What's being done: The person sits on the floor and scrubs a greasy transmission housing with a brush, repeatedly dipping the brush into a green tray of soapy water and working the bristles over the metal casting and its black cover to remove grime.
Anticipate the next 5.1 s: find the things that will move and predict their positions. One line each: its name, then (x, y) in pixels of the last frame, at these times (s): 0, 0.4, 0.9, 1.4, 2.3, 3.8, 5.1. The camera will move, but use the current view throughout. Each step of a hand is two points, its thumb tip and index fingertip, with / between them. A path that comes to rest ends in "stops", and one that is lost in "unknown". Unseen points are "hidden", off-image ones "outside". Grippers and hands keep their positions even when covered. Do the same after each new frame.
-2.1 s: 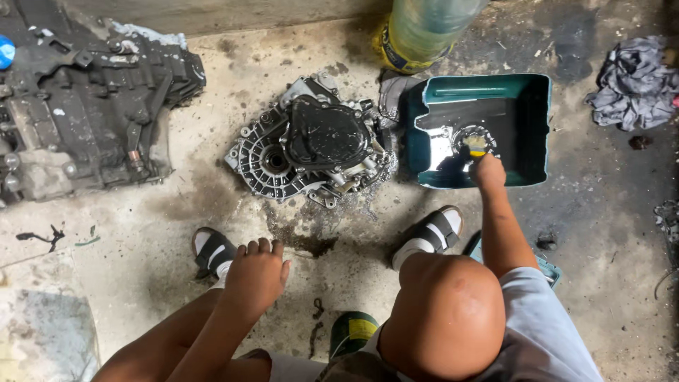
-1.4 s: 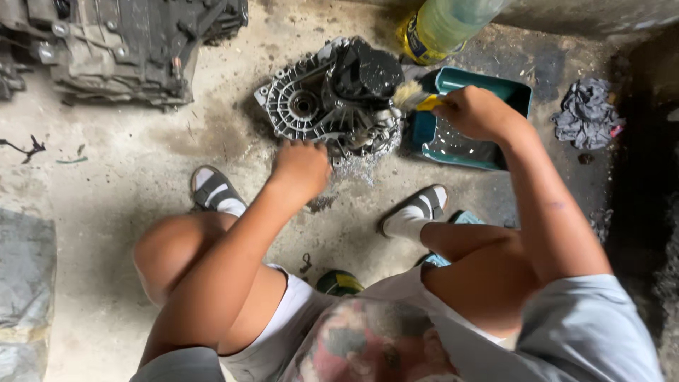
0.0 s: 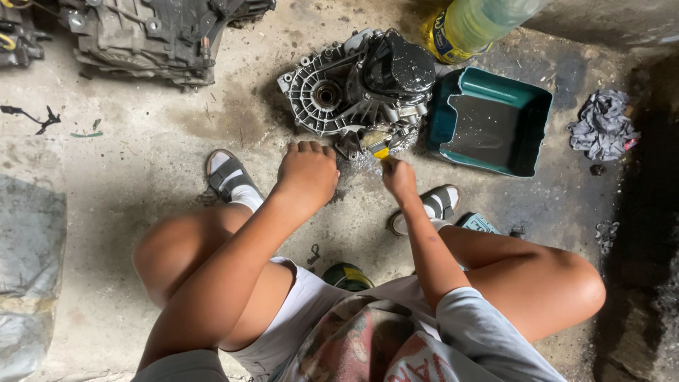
yellow-handled paintbrush: (380, 152) (384, 144) (397, 138) (389, 135) (384, 134) (382, 131) (381, 128)
right hand: (381, 156)/(381, 156) (384, 151)/(384, 146) (394, 138)/(391, 141) (389, 132)/(389, 144) (382, 130)/(377, 140) (386, 128)/(374, 130) (385, 126)/(372, 129)

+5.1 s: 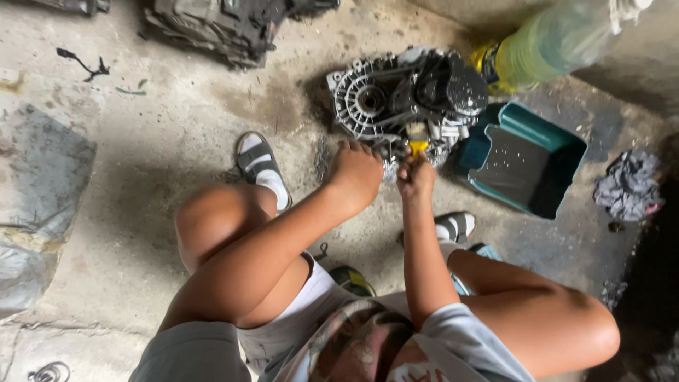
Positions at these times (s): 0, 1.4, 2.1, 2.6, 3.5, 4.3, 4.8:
yellow-handled paintbrush: (418, 145) (417, 143) (405, 159) (409, 149) (423, 148) (428, 154) (424, 145)
left hand: (367, 174)/(368, 150) (372, 181)/(371, 157) (372, 177)/(370, 157) (372, 175)/(370, 155) (352, 137)/(350, 125) (364, 144)/(362, 140) (366, 138)/(361, 130)
right hand: (422, 144)/(409, 145) (413, 147)/(414, 153) (406, 157)/(405, 160) (411, 148)/(410, 152) (425, 153)/(421, 156) (431, 155)/(424, 156) (425, 149)/(419, 154)

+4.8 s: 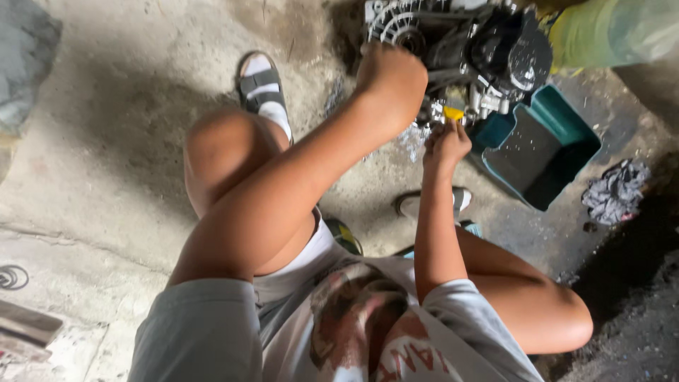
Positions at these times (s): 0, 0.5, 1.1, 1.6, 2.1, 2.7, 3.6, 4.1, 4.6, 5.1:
yellow-handled paintbrush: (453, 112) (460, 115) (436, 134) (434, 128) (469, 152) (515, 152) (451, 150) (447, 143) (443, 138) (449, 134)
left hand: (403, 90)/(398, 80) (401, 93)/(398, 89) (408, 101)/(404, 75) (401, 100)/(405, 68) (381, 119)/(374, 88) (359, 143)/(351, 95) (404, 144)/(396, 112) (390, 141)/(379, 107) (418, 146)/(413, 111) (415, 143)/(409, 109)
right hand: (452, 117)/(444, 120) (458, 116)/(454, 114) (434, 142)/(429, 138) (434, 127)/(428, 129) (466, 154)/(465, 152) (511, 150)/(514, 158) (453, 146)/(448, 144) (447, 133)/(440, 136) (442, 133)/(443, 138) (440, 135)/(444, 138)

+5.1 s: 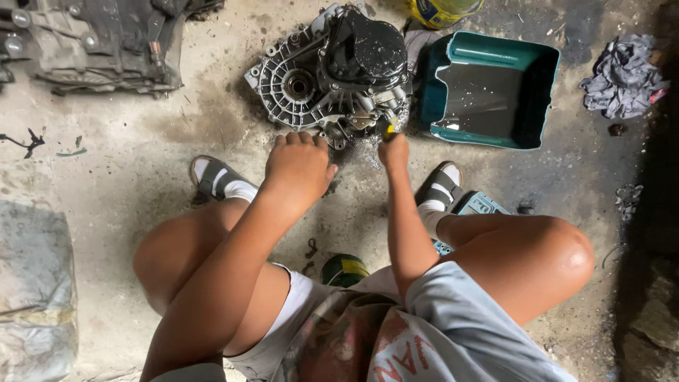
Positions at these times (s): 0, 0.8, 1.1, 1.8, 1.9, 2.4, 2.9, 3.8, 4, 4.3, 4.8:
yellow-handled paintbrush: (389, 129) (386, 139) (388, 134) (399, 127) (399, 125) (395, 128) (402, 130) (418, 127) (481, 95) (483, 108) (478, 116)
left hand: (333, 168)/(313, 144) (343, 171)/(324, 147) (343, 168)/(326, 140) (344, 168)/(326, 138) (345, 168)/(326, 139) (339, 170)/(319, 141) (339, 170)/(321, 141) (341, 174)/(324, 148) (334, 179)/(318, 151) (326, 182)/(310, 157) (333, 176)/(317, 146)
right hand: (381, 136)/(388, 135) (375, 141)/(380, 140) (377, 137)/(383, 136) (392, 127)/(402, 126) (391, 126)/(399, 129) (391, 127)/(401, 128) (392, 129)/(401, 126) (417, 131)/(428, 128) (472, 106)/(482, 102) (474, 111)/(484, 102) (490, 105)/(489, 108)

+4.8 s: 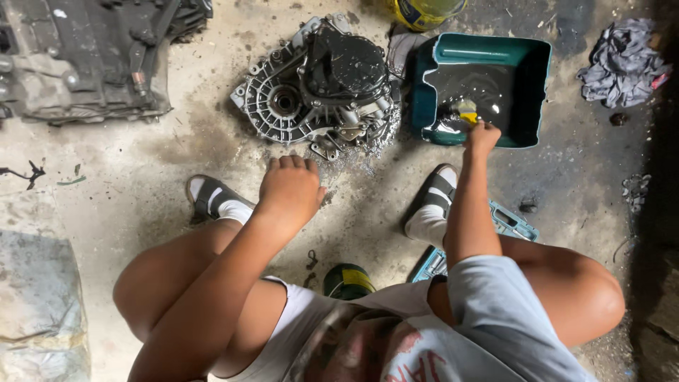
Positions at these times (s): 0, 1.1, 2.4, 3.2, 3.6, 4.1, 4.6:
yellow-handled paintbrush: (470, 117) hidden (348, 135) (349, 136) (348, 134) (348, 134) hidden
left hand: (323, 190)/(305, 162) (297, 160)/(284, 139) (289, 171)/(273, 141) (291, 168)/(276, 140) (292, 169)/(278, 143) (290, 167)/(276, 141) (290, 174)/(276, 147)
right hand: (482, 105)/(481, 108) (323, 134)/(327, 132) (348, 138)/(352, 147) (344, 142)/(352, 143) (343, 141)/(350, 143) (338, 137)/(349, 136) (334, 147)/(348, 147)

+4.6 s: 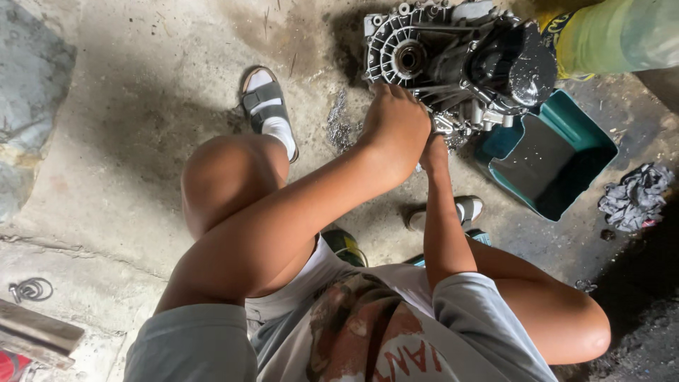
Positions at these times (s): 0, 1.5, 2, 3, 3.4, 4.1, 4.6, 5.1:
yellow-handled paintbrush: hidden (427, 128) (430, 123) (431, 136) stops
left hand: (401, 136)/(402, 102) (401, 137)/(401, 104) (399, 131)/(402, 101) (400, 136)/(391, 101) (394, 151)/(382, 117) (421, 156)/(415, 120) (436, 160)/(431, 127) (438, 162)/(431, 131)
right hand: (412, 129)/(421, 136) (422, 126)/(426, 132) (425, 125)/(427, 130) (435, 130)/(425, 125) (430, 133)/(425, 127) (430, 144)/(429, 133) (436, 136)/(438, 135) (429, 134)/(430, 127)

